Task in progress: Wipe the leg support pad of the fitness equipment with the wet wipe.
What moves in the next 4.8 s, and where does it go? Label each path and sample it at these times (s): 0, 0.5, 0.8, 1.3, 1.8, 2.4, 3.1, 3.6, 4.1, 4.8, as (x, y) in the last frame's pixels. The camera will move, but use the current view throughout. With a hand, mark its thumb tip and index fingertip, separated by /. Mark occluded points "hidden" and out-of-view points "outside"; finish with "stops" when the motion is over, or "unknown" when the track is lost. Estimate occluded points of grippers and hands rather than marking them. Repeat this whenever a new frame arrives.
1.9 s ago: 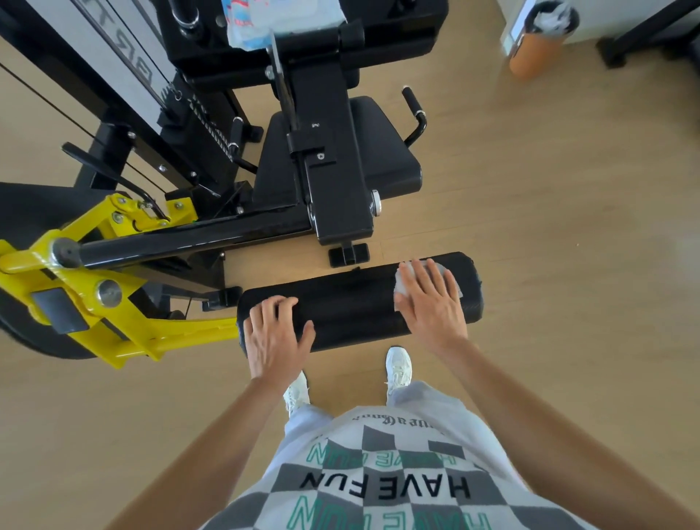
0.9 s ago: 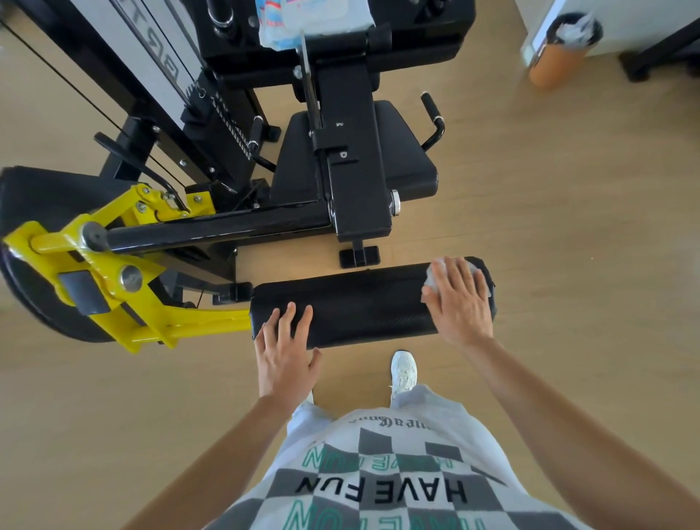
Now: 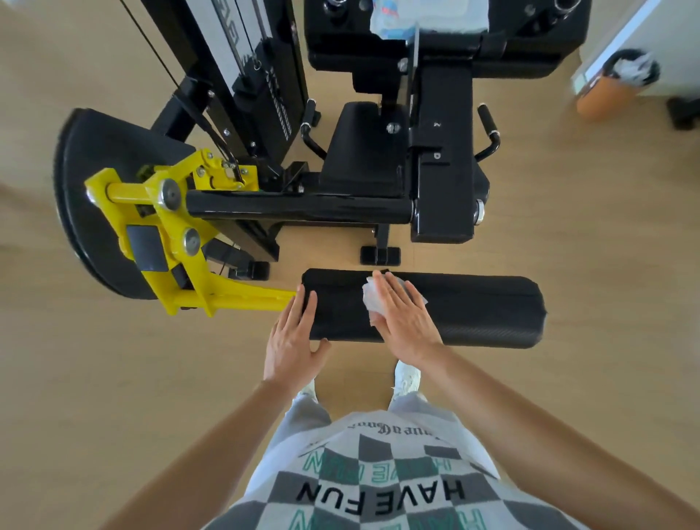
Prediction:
white wet wipe: (385, 295) (317, 310) (311, 317) (305, 295) (304, 300) (295, 300) (292, 282) (306, 308) (297, 293) (300, 320)
black cylindrical leg roller pad: (423, 309) (417, 308) stops
left hand: (323, 342)/(311, 296) (294, 349)/(292, 316) (297, 322)/(297, 311) (303, 294)/(301, 285) (294, 294)/(298, 307) (292, 298)/(296, 299) (294, 289)/(293, 288) (294, 318)/(302, 314) (290, 298)/(293, 297) (292, 328)/(297, 322)
right hand: (376, 311)/(378, 273) (311, 328)/(301, 286) (333, 330)/(314, 277) (358, 308)/(358, 278) (345, 335)/(352, 286) (335, 338)/(333, 291) (332, 330)/(333, 273) (332, 330)/(334, 273) (333, 317)/(337, 263) (339, 342)/(342, 283)

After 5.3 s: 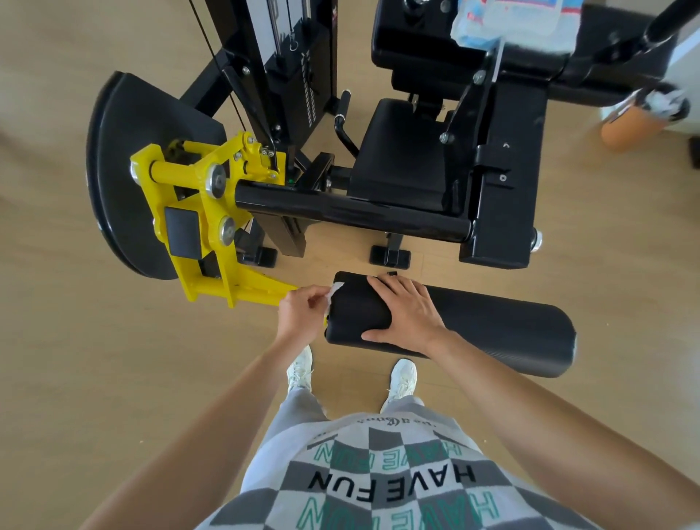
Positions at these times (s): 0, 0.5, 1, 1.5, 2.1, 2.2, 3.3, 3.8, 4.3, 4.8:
white wet wipe: (332, 292) (325, 293) (322, 333) (327, 311) (317, 290) (331, 294) (327, 321) (335, 291) (320, 324) (330, 291)
left hand: (319, 299)/(330, 292) (314, 293)/(319, 286) (312, 338)/(322, 332) (316, 319)/(329, 319) (307, 295)/(312, 287) (319, 302)/(325, 293) (320, 331)/(325, 326) (328, 302)/(331, 297) (315, 332)/(316, 330) (324, 300)/(326, 298)
right hand: (362, 331)/(371, 274) (362, 330)/(372, 274) (362, 329)/(371, 274) (365, 320)/(373, 273) (366, 331)/(371, 298) (362, 348)/(367, 305) (362, 324)/(370, 271) (362, 323)/(369, 272) (367, 312)/(371, 270) (363, 332)/(368, 276)

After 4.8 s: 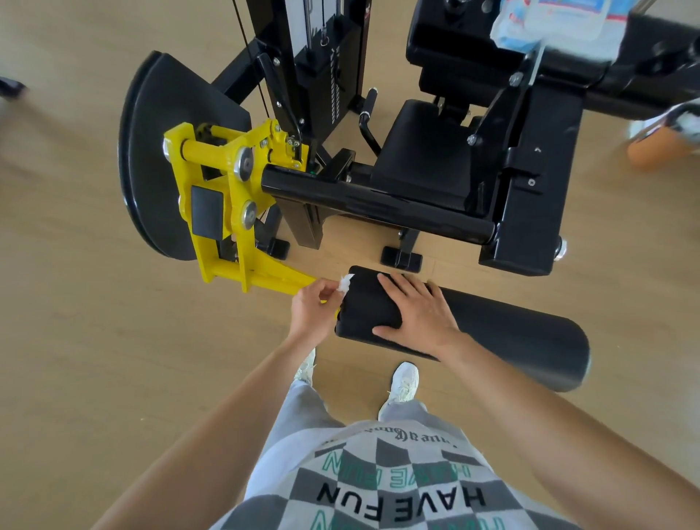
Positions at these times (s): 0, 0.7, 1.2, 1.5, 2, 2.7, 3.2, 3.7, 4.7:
white wet wipe: (345, 284) (347, 289) (337, 318) (335, 310) (339, 325) (347, 308) (345, 334) (448, 339) (596, 356)
black cylindrical leg roller pad: (463, 327) (463, 328) (464, 328) (464, 328) (464, 328) (466, 330) (466, 332) (484, 341) (471, 334)
left hand: (337, 292)/(340, 290) (340, 297)/(340, 296) (331, 325)/(330, 327) (329, 316)/(328, 318) (330, 332)/(329, 334) (333, 315)/(338, 316) (338, 336)/(341, 336) (442, 341)/(440, 335) (520, 388)/(533, 352)
right hand: (374, 327)/(383, 272) (377, 341)/(384, 292) (378, 322)/(386, 273) (381, 313)/(385, 267) (383, 330)/(385, 279) (390, 351)/(391, 297) (405, 320)/(400, 281) (440, 360)/(445, 322) (599, 368)/(587, 351)

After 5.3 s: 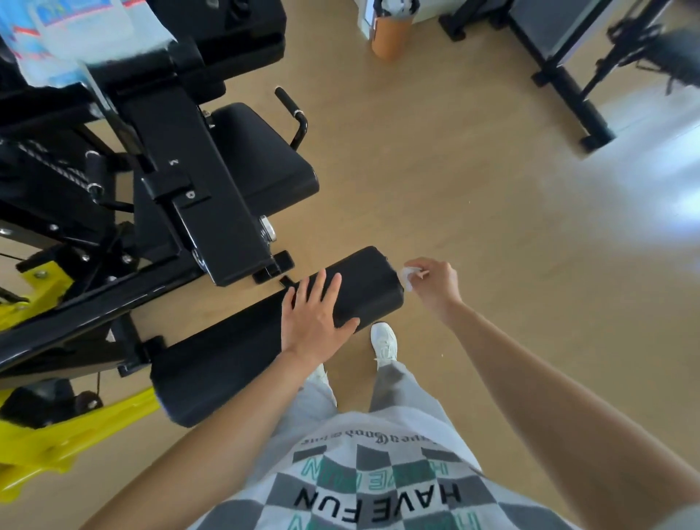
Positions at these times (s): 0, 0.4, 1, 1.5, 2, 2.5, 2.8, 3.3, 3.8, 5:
white wet wipe: (410, 276) (402, 274) (390, 254) (410, 288) (404, 272) (405, 270) (393, 258) (402, 265) (401, 283) (396, 258)
black cylindrical leg roller pad: (280, 334) (286, 329) (301, 324) stops
left hand: (355, 318)/(334, 274) (359, 296)/(329, 263) (380, 316)/(357, 286) (387, 316)/(356, 284) (386, 330)/(360, 296) (371, 271)/(341, 255) (365, 263)/(339, 254) (370, 298)/(354, 277) (384, 299)/(355, 268) (378, 324)/(361, 294)
right hand: (418, 276)/(406, 268) (409, 278)/(397, 277) (394, 252)/(384, 249) (409, 292)/(410, 291) (402, 278)/(404, 277) (415, 268)/(408, 266) (393, 260)/(388, 259) (411, 262)/(404, 259) (408, 293)/(410, 301) (401, 259)/(394, 251)

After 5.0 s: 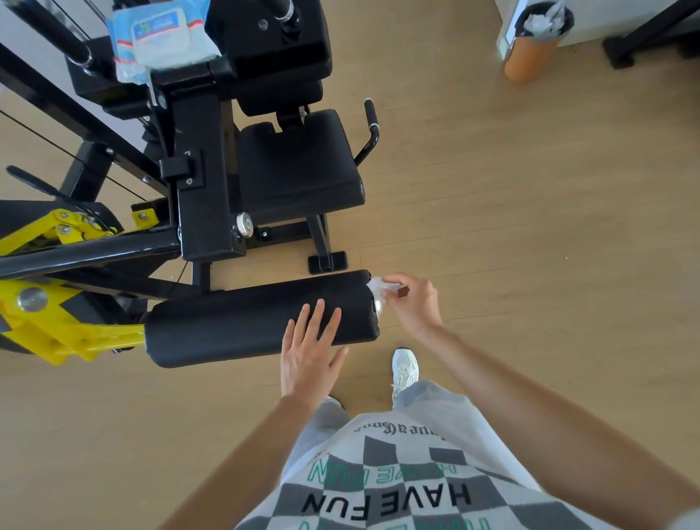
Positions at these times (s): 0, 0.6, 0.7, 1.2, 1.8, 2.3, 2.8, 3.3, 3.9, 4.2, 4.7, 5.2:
white wet wipe: (382, 288) (382, 313) (384, 301) (386, 330) (377, 299) (379, 295) (387, 335) (372, 296) (387, 312) (377, 304) (388, 320) (377, 310)
left hand: (342, 347)/(334, 312) (351, 313)/(332, 273) (353, 307)/(333, 271) (351, 305)/(334, 269) (348, 332)/(339, 300) (344, 298)/(337, 271) (344, 298)/(337, 272) (349, 332)/(338, 298) (349, 306)/(336, 272) (348, 306)/(336, 274) (344, 297)/(337, 273) (351, 332)/(336, 292)
right hand: (386, 292)/(383, 281) (394, 323)/(388, 315) (395, 306)/(389, 295) (390, 332)/(382, 331) (378, 310)/(374, 304) (379, 296)/(376, 293) (394, 336)/(383, 336) (374, 305)/(371, 296) (394, 316)/(387, 310) (380, 312)/(372, 306) (395, 323)/(389, 321) (381, 318)/(382, 327)

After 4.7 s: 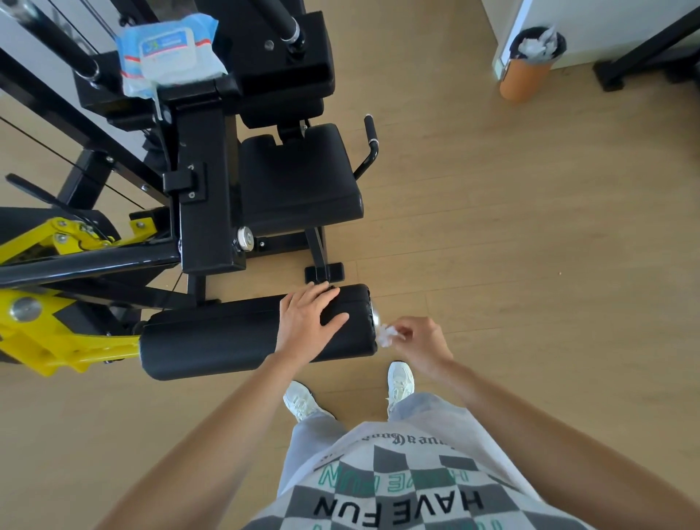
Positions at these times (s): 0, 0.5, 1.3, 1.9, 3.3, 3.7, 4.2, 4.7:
white wet wipe: (386, 335) (375, 326) (378, 331) (373, 307) (373, 305) (382, 327) (378, 330) (405, 340)
left hand: (343, 312)/(336, 288) (349, 348)/(335, 307) (349, 321)/(336, 286) (342, 316)/(325, 293) (352, 328)/(338, 303) (351, 322)/(338, 292) (349, 304)/(340, 282) (341, 320)/(341, 293)
right hand: (393, 339)/(387, 337) (380, 333)/(380, 343) (384, 341)/(384, 348) (376, 314)/(368, 302) (378, 315)/(374, 328) (388, 332)/(386, 331) (379, 342)/(375, 346) (403, 346)/(405, 340)

